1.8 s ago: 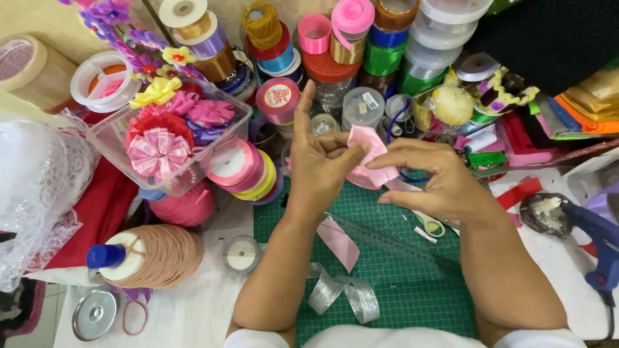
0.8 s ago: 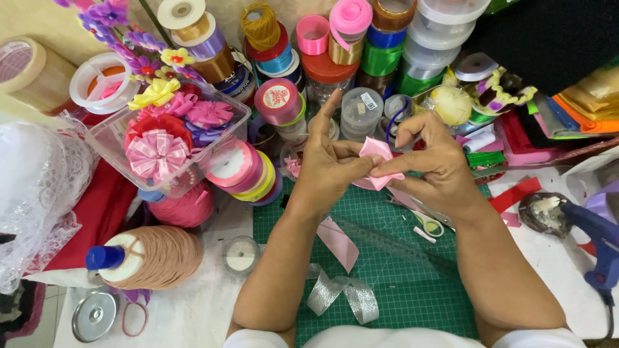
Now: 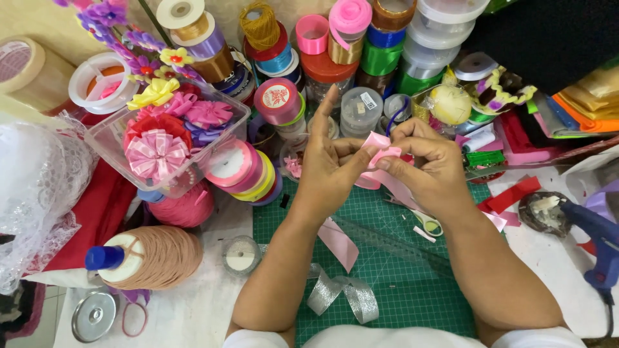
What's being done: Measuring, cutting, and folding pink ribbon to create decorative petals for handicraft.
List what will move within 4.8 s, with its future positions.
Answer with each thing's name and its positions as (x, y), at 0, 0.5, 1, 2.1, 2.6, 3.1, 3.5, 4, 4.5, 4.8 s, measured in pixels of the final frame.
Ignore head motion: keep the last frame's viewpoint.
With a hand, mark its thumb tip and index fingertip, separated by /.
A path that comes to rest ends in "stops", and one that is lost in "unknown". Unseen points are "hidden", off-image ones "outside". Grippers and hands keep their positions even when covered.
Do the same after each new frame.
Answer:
pink satin ribbon strip: (380, 152) (383, 150) (382, 151) (385, 156) (385, 152) (384, 150) (388, 151) (386, 154) (388, 157) (389, 168)
left hand: (373, 149)/(334, 90) (368, 147)/(332, 92) (370, 149)/(335, 92) (376, 160)/(348, 97) (382, 153)/(360, 95) (386, 150)/(384, 147) (391, 154)/(383, 150) (393, 155)/(389, 144) (395, 164)/(391, 150) (393, 162)/(390, 157)
right hand: (375, 161)/(381, 162) (376, 155)/(382, 151) (375, 157)/(384, 151) (377, 170)/(395, 142) (390, 152)/(389, 144) (390, 147)/(389, 146) (392, 148)/(392, 145) (391, 152)/(390, 151) (390, 157)/(391, 157) (392, 163)/(392, 161)

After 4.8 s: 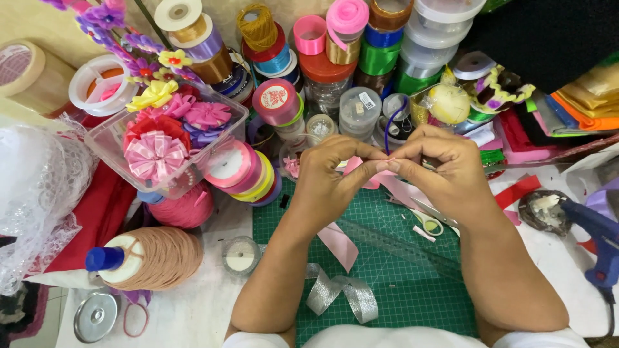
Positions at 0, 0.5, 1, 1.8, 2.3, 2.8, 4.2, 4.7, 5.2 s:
pink satin ribbon strip: (385, 168) (386, 164) (402, 203) (415, 132) (406, 133) (403, 132) (391, 127) stops
left hand: (389, 163)/(385, 157) (374, 145)/(377, 153) (400, 186)/(398, 189) (401, 157)/(391, 125) (400, 149)/(352, 109) (397, 145)/(345, 108) (390, 139)/(376, 128) (390, 139)/(358, 115) (385, 139)/(371, 127)
right hand: (388, 163)/(389, 161) (401, 146)/(392, 142) (405, 190)/(389, 182) (410, 135)/(413, 137) (401, 136)/(403, 139) (399, 135)/(399, 142) (394, 136)/(403, 126) (391, 136)/(393, 136) (387, 133)/(388, 134)

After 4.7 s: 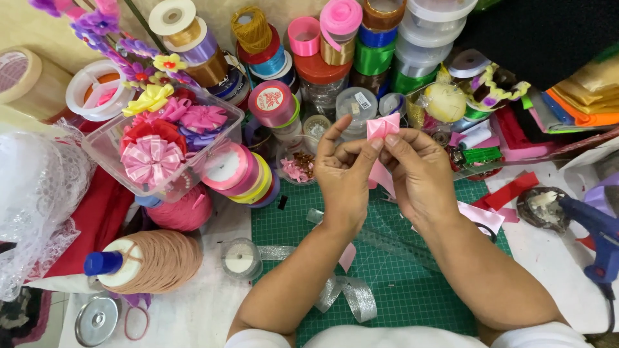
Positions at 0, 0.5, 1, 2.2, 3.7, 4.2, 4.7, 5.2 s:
pink satin ribbon strip: (383, 127) (381, 127) (382, 126) (368, 135) (379, 155) (371, 136) (380, 150) (373, 139)
left hand: (384, 140)/(352, 116) (379, 139)/(366, 128) (381, 136)/(376, 132) (367, 137)/(365, 122) (374, 157)/(365, 115) (368, 140)/(336, 107) (384, 156)/(358, 109) (380, 143)/(338, 107)
right hand: (386, 136)/(388, 136) (382, 133)/(383, 134) (382, 133)/(383, 132) (372, 142)/(375, 141) (387, 161)/(386, 158) (377, 140)/(378, 137) (393, 151)/(391, 150) (381, 139)/(381, 138)

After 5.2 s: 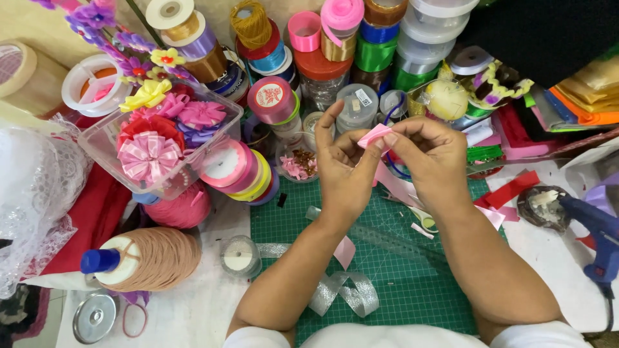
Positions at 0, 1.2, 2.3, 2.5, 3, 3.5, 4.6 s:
pink satin ribbon strip: (374, 136) (385, 151) (390, 170) (389, 167) (397, 178) (386, 175) (389, 162)
left hand: (382, 141)/(339, 103) (384, 149)/(338, 92) (392, 170)/(343, 106) (394, 176)/(345, 104) (388, 175)/(403, 161) (380, 164)/(371, 151) (356, 160)/(351, 168)
right hand: (382, 136)/(382, 135) (394, 140)/(386, 143) (393, 158)/(391, 156) (401, 153)/(394, 151) (417, 143)/(410, 134) (401, 158)/(413, 156) (442, 142)/(425, 120)

